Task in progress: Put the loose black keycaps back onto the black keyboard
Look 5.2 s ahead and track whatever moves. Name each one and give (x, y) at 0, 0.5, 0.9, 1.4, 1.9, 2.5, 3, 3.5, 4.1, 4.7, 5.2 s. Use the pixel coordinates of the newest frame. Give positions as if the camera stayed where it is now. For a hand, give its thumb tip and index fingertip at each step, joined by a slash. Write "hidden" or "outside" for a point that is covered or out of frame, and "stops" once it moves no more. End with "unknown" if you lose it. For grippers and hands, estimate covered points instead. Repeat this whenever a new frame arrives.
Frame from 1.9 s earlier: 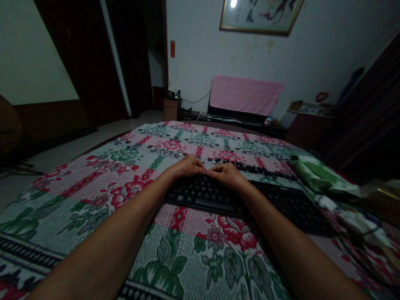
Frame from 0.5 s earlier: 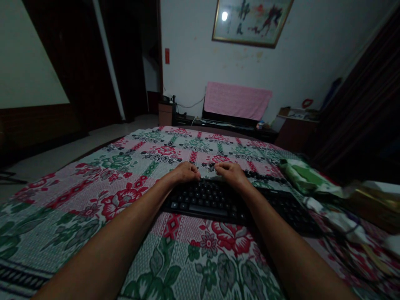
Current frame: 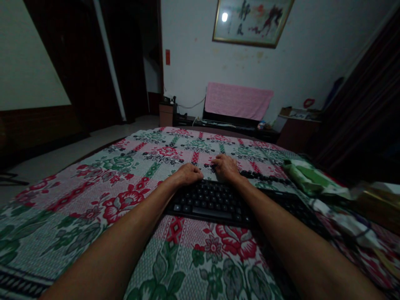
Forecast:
black keycap: (213, 166) (213, 165) (211, 176) (210, 177) (214, 181) stops
left hand: (202, 177)/(201, 181) (202, 177)/(201, 180) (205, 176)/(203, 179) (208, 178)/(204, 182) (208, 178)/(206, 181) (209, 180)/(207, 182) (211, 183)/(208, 183) stops
right hand: (217, 166)/(212, 163) (214, 166)/(210, 164) (215, 180)/(209, 175) (213, 180)/(209, 178) (216, 182)/(214, 180) (215, 184)/(214, 184) stops

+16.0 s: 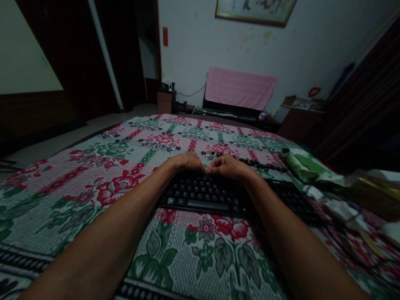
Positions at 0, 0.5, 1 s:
right hand: (209, 172)/(210, 175) (210, 173)/(210, 175) (221, 163)/(219, 166)

